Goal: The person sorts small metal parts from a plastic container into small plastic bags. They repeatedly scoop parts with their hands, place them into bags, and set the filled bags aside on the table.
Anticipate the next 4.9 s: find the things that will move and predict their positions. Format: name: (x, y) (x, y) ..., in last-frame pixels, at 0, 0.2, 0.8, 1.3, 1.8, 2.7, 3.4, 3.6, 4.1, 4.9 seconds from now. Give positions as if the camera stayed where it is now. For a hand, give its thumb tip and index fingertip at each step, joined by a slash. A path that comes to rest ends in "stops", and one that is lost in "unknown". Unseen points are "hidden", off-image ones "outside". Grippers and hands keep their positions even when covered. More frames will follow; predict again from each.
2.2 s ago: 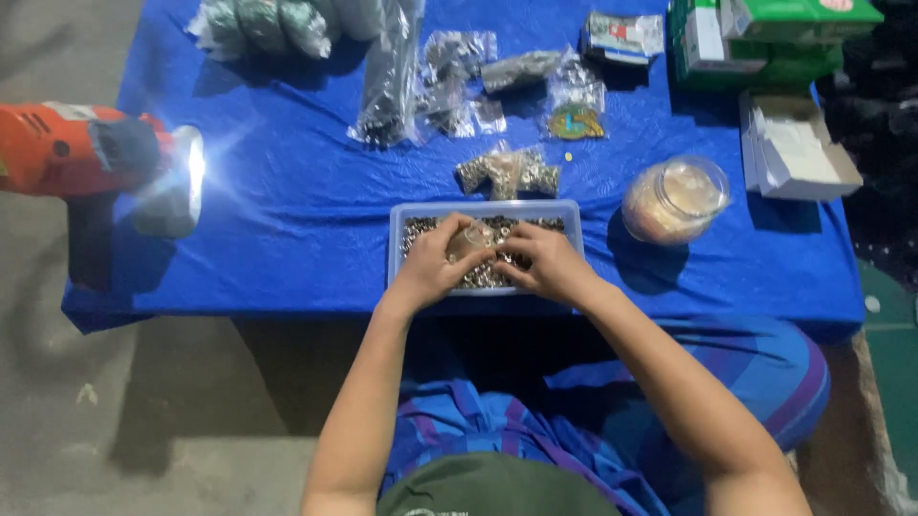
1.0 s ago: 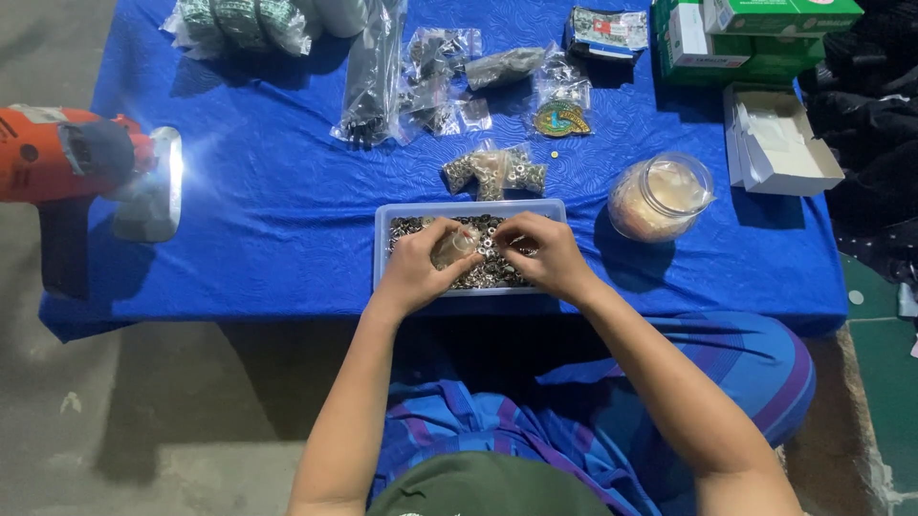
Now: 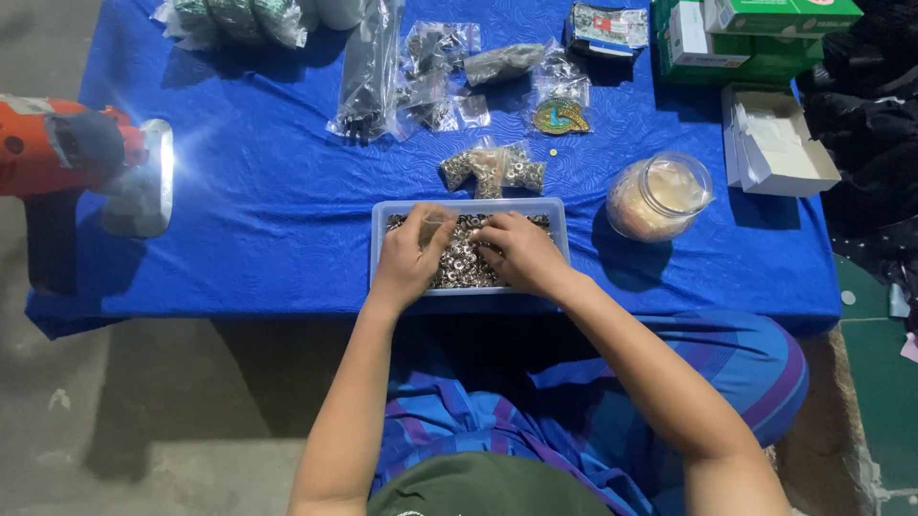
small clear plastic bag of metal parts: (433, 229) (434, 226) (437, 230) (441, 229) (443, 231) (440, 220) (459, 234) (456, 237) (452, 233) (464, 245)
left hand: (456, 220)/(453, 220) (460, 222)/(454, 220) (466, 228)/(456, 225) (462, 227)/(447, 226) (469, 233)/(452, 229) (469, 218)/(452, 217) (479, 241)/(466, 225) (477, 244)/(464, 228) (478, 236)/(465, 224) (486, 250)/(473, 234)
right hand: (480, 248)/(476, 243) (486, 248)/(490, 246) (504, 253)/(511, 253) (505, 254)/(519, 259) (501, 256)/(509, 256) (496, 253)/(491, 247) (498, 238)/(493, 236) stops

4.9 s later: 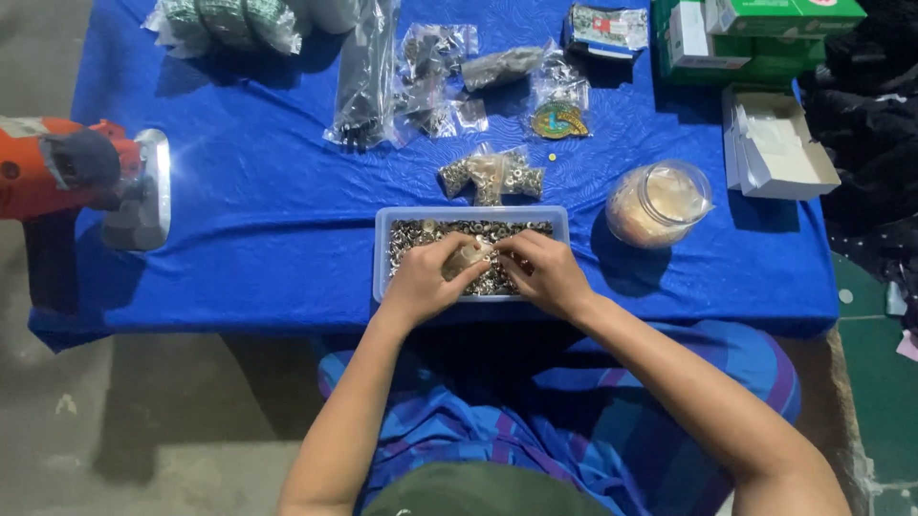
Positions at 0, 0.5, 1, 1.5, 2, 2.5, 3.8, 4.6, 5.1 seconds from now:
left hand: (487, 263)/(474, 246) (490, 262)/(481, 248) (490, 263)/(477, 246) (490, 272)/(479, 250) (490, 275)/(483, 247) (491, 283)/(488, 250) (490, 267)/(479, 245) (489, 258)/(474, 239) (488, 257)/(472, 238)
right hand: (504, 254)/(494, 249) (502, 257)/(496, 247) (518, 267)/(511, 254) (519, 253)/(517, 244) (509, 258)/(507, 250) (499, 266)/(496, 259) (498, 275)/(493, 261) (501, 249)/(492, 248) (517, 242)/(505, 235)

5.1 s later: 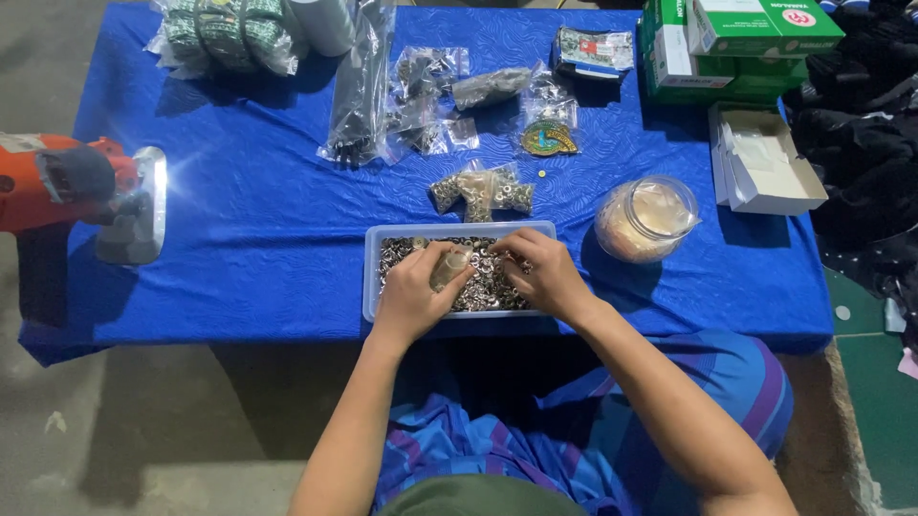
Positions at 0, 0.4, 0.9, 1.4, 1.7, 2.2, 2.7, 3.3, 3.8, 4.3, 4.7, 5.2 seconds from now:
small clear plastic bag of metal parts: (449, 267) (451, 268) (454, 269) (454, 270) (454, 269) (457, 271) (445, 262) (451, 273) (455, 270) (458, 271) (463, 280) (463, 279)
left hand: (474, 274)/(458, 255) (475, 275)/(459, 256) (476, 278)/(460, 258) (475, 278)/(460, 259) (476, 277)/(461, 259) (475, 282)/(465, 260) (454, 259)/(458, 244) (471, 275)/(459, 262) (462, 282)/(467, 246) (469, 286)/(467, 247) (470, 292)/(475, 256) (462, 297)/(473, 242)
right hand: (504, 259)/(492, 252) (500, 267)/(496, 268) (498, 276)/(494, 266) (503, 265)/(492, 259) (500, 267)/(492, 260) (500, 264)/(490, 255) (513, 264)/(505, 250) (490, 273)/(483, 266) (499, 271)/(494, 265) (505, 260)/(501, 243) (474, 277)/(474, 266) (476, 282)/(473, 275)

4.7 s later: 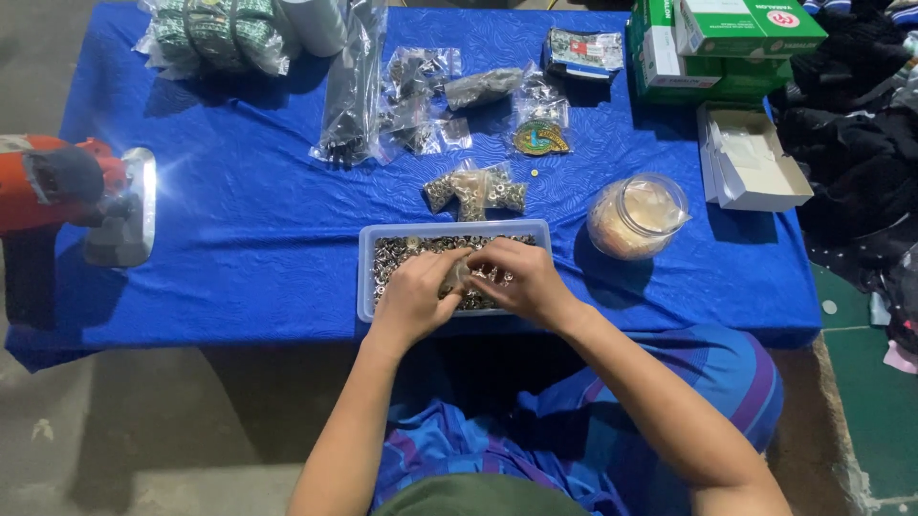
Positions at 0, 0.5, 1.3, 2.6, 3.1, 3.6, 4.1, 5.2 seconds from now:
small clear plastic bag of metal parts: (458, 277) (457, 276) (468, 266) (469, 275) (467, 278) (465, 274) (464, 270) (480, 270)
right hand: (468, 274)/(468, 263) (470, 279)/(467, 272) (500, 266)/(477, 262) (508, 276)/(487, 287) (495, 283)/(481, 284) (484, 282)/(477, 278) (485, 276)/(486, 271) (510, 261)/(496, 252)

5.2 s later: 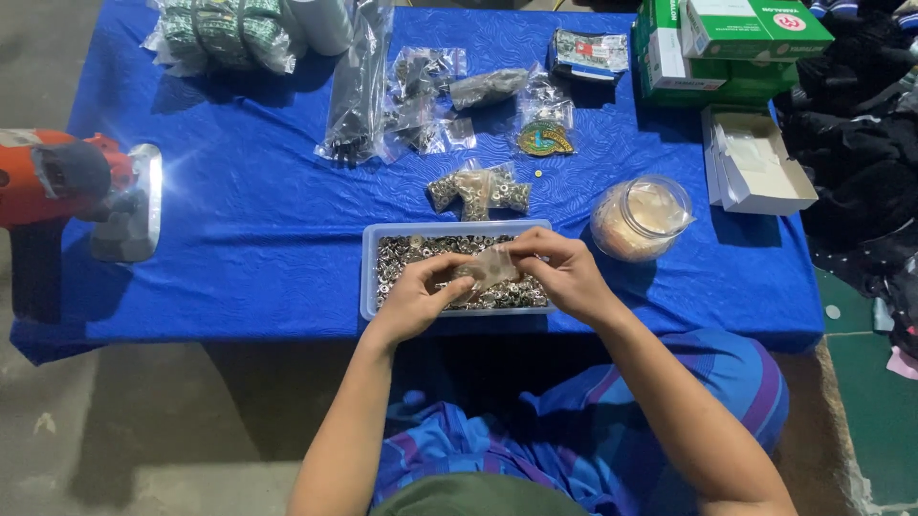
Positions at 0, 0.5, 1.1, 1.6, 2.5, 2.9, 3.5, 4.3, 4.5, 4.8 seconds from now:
small clear plastic bag of metal parts: (483, 269) (484, 278) (480, 285) (530, 262) (536, 256) (524, 255) (521, 254) (500, 263) stops
left hand: (478, 284)/(482, 265) (482, 299)/(487, 253) (493, 289)/(496, 266) (486, 249)/(484, 233) (494, 279)/(507, 265) (490, 279)/(499, 273) (496, 277)/(501, 270) (490, 261)/(486, 255) stops
right hand: (514, 261)/(500, 252) (509, 277)/(497, 278) (498, 285)/(494, 270) (520, 273)/(519, 259) (514, 263)/(523, 237) (501, 261)/(519, 234) (499, 260)/(514, 224) (487, 282)/(499, 260) (488, 284)/(497, 260) (487, 290)/(496, 260)

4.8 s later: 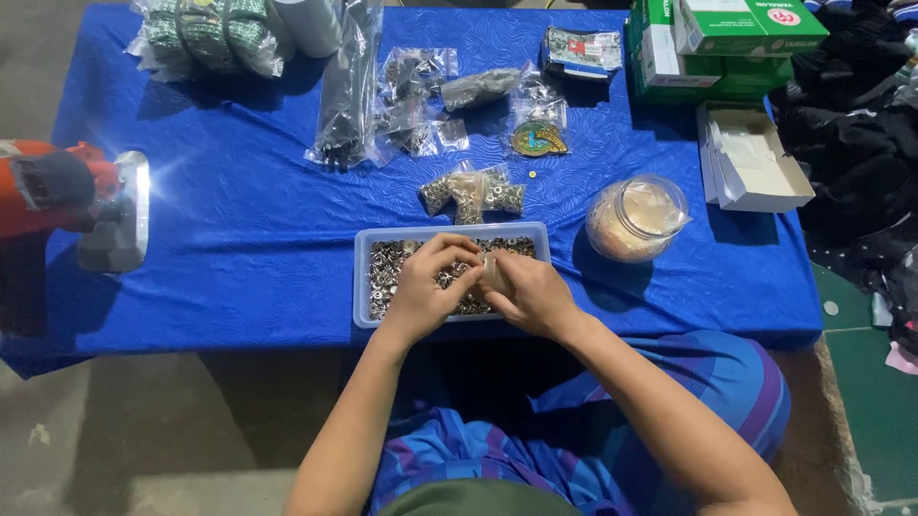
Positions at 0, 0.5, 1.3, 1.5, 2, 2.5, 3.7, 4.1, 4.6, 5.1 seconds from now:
small clear plastic bag of metal parts: (495, 271) (525, 254) (519, 255) (516, 258) (510, 259) (502, 262) (500, 263) (498, 262) (494, 272) (528, 256)
left hand: (483, 268)/(481, 265) (501, 262)/(508, 257) (502, 299)/(501, 278) (496, 292)/(497, 278) (462, 277)/(470, 263) (449, 268)/(454, 256) (445, 266)/(448, 247) (463, 262)/(459, 245) (485, 266)/(486, 259) (480, 223)/(485, 223)
right hand: (483, 294)/(491, 264) (511, 256)/(520, 256) (503, 261)/(519, 261) (502, 264)/(517, 262) (494, 266)/(512, 261) (491, 273)/(507, 263) (486, 274)/(506, 266) (488, 278)/(507, 267) (488, 283)/(496, 268) (521, 243)/(520, 243)

